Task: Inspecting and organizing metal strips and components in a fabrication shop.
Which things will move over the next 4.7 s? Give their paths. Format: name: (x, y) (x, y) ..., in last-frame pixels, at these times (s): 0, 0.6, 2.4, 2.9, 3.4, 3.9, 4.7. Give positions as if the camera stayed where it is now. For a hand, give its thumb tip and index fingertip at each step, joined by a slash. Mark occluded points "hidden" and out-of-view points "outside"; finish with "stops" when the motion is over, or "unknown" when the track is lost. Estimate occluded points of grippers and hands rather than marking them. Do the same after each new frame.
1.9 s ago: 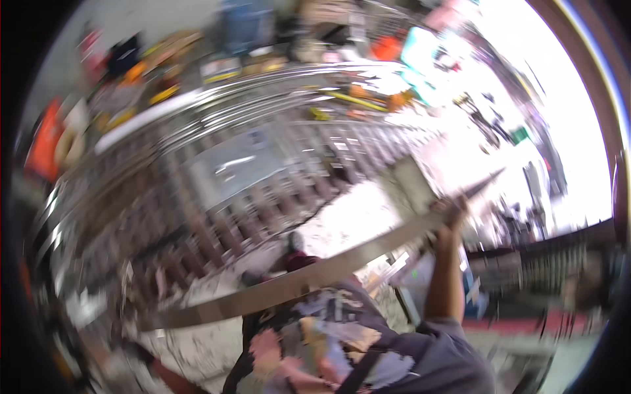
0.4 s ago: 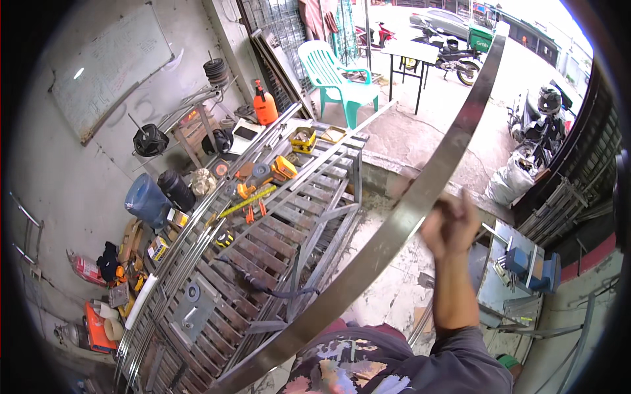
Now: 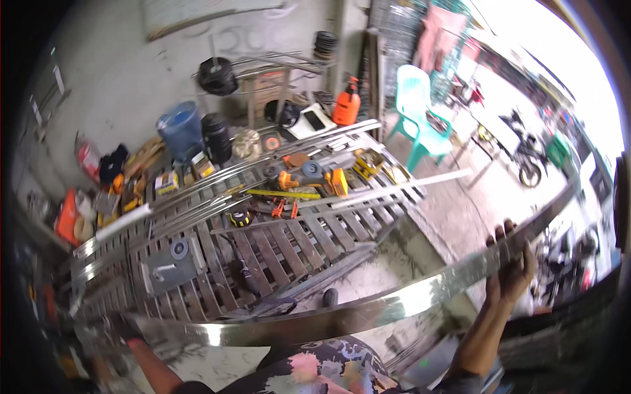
long stainless steel rectangular tube: (380, 309) (412, 200) hidden (470, 153) (446, 152) (423, 182) (396, 219)
left hand: (117, 314)/(114, 308) (174, 251)/(180, 246) (382, 143)/(377, 146) (381, 169)/(373, 173) (383, 166)/(378, 168) (384, 166)/(380, 169) (386, 166)/(384, 167)
right hand: (527, 243)/(514, 222) (547, 161)/(543, 157) unknown

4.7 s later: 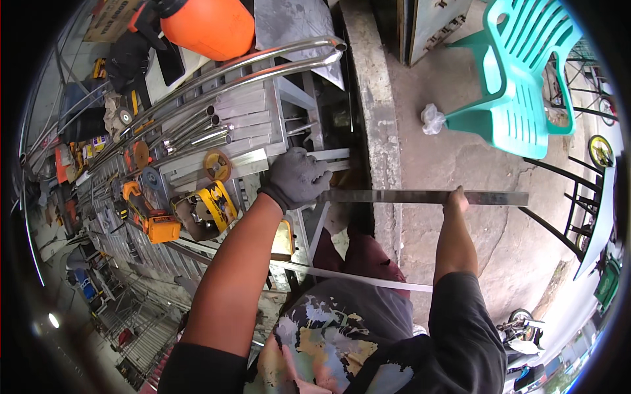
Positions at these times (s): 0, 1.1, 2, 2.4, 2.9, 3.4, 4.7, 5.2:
long stainless steel rectangular tube: (370, 196) (335, 185) (333, 194) (353, 196) (341, 187) (342, 192) hidden (320, 189)
left hand: (326, 174)/(320, 174) (320, 172)/(318, 170) (324, 171)/(322, 167) (324, 174)/(320, 170) (319, 177)/(319, 168) (314, 178)/(317, 171) (299, 174)/(304, 167) (309, 174)/(311, 168)
right hand: (461, 184)/(454, 194) (406, 186)/(409, 175) (407, 190)/(405, 184) (462, 195)/(461, 189) (460, 179)/(458, 173) (466, 188)/(464, 181) unknown

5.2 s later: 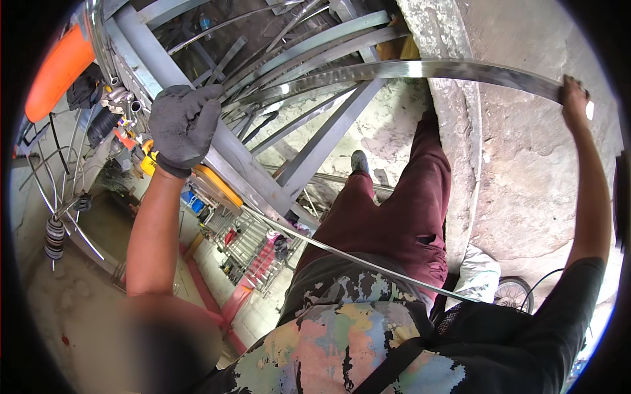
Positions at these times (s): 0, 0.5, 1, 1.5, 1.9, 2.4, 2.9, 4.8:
long stainless steel rectangular tube: (360, 72) (297, 85) hidden hidden hidden hidden hidden hidden
left hand: (209, 104)/(212, 92) (216, 103)/(215, 92) (223, 86)/(221, 88) (225, 338)/(231, 327) (313, 392)/(317, 391) outside (403, 392)/(405, 393) (397, 248)/(399, 246)
right hand: (564, 86)/(560, 70) (362, 87)/(353, 74) (410, 127)/(401, 114) (430, 232)/(452, 199) (305, 336)/(326, 332) (292, 355)/(293, 361) (274, 350)/(266, 357) (282, 197)/(277, 183)

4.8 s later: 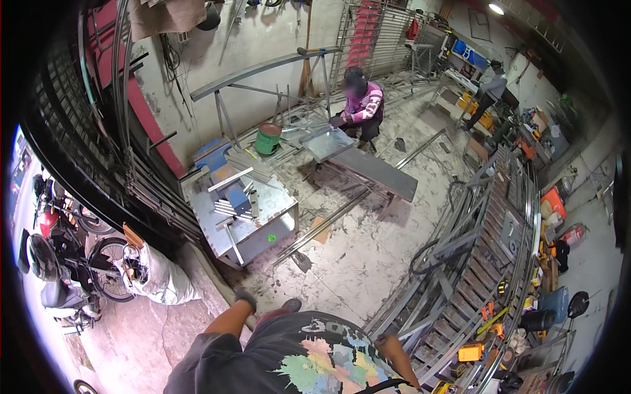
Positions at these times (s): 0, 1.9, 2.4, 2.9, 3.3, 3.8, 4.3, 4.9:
left hand: (253, 307)/(250, 299) (325, 247)/(318, 247) (379, 212)/(371, 219) (353, 221)/(341, 224) (368, 206)/(359, 210) (353, 217)/(342, 219) (373, 216)/(364, 217) (396, 202)/(392, 204)
right hand: (372, 345)/(379, 340) (439, 281)/(441, 278) (459, 245)/(460, 242) (452, 258)/(453, 255) (451, 257)/(453, 255) (453, 253)/(454, 252) (455, 268)/(457, 266) (473, 239)/(473, 239)

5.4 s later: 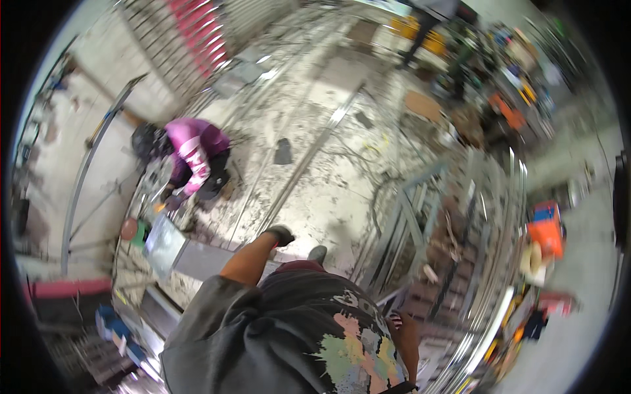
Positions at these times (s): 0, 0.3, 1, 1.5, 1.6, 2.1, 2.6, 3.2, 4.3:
folded sheet metal tray: (164, 246) (164, 246) (164, 246) (164, 246) (164, 246) (164, 246) (169, 244) (157, 248) (155, 270)
left hand: (292, 238)/(287, 239) (291, 202)/(287, 206) (311, 275)/(314, 280) (345, 277)/(346, 277) (347, 269)/(346, 268) (336, 186)/(338, 186) (342, 149)/(342, 147) (320, 217)/(328, 219) (192, 270)/(190, 279)
right hand: (388, 320)/(393, 311) (412, 253)/(414, 245) (322, 125)/(314, 119) (230, 172)/(222, 174) (222, 177)/(214, 180) (211, 201)/(209, 195) (188, 215)/(193, 214) (180, 234)/(180, 233) (196, 253)/(196, 251)

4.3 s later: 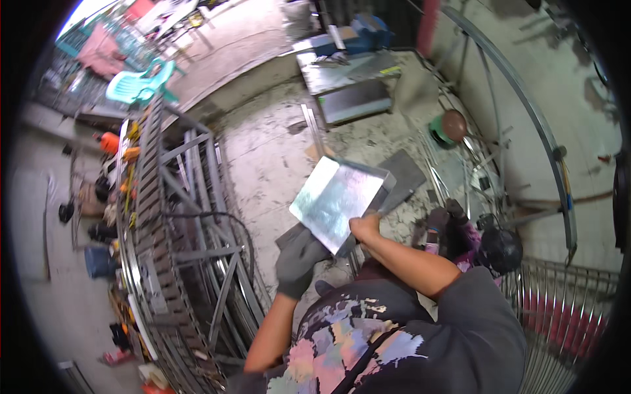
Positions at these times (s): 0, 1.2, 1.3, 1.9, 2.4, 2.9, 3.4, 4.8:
folded sheet metal tray: (340, 202) (234, 312) (234, 311) (247, 308) (240, 314) (232, 314) (236, 311) (254, 299)
left hand: (315, 247)/(311, 232) (231, 308)/(234, 298) (228, 305)/(231, 292) (256, 295)/(258, 296) (268, 304)/(265, 300) (248, 303)/(243, 298) (246, 303)/(244, 302) (251, 292)/(247, 288)
right hand: (357, 218)/(360, 216) (240, 291)/(253, 284) (235, 289)/(251, 282) (251, 290)/(266, 284) (273, 256)/(273, 250) (276, 309)/(267, 299) (271, 313)/(254, 303) (281, 311)/(264, 280)

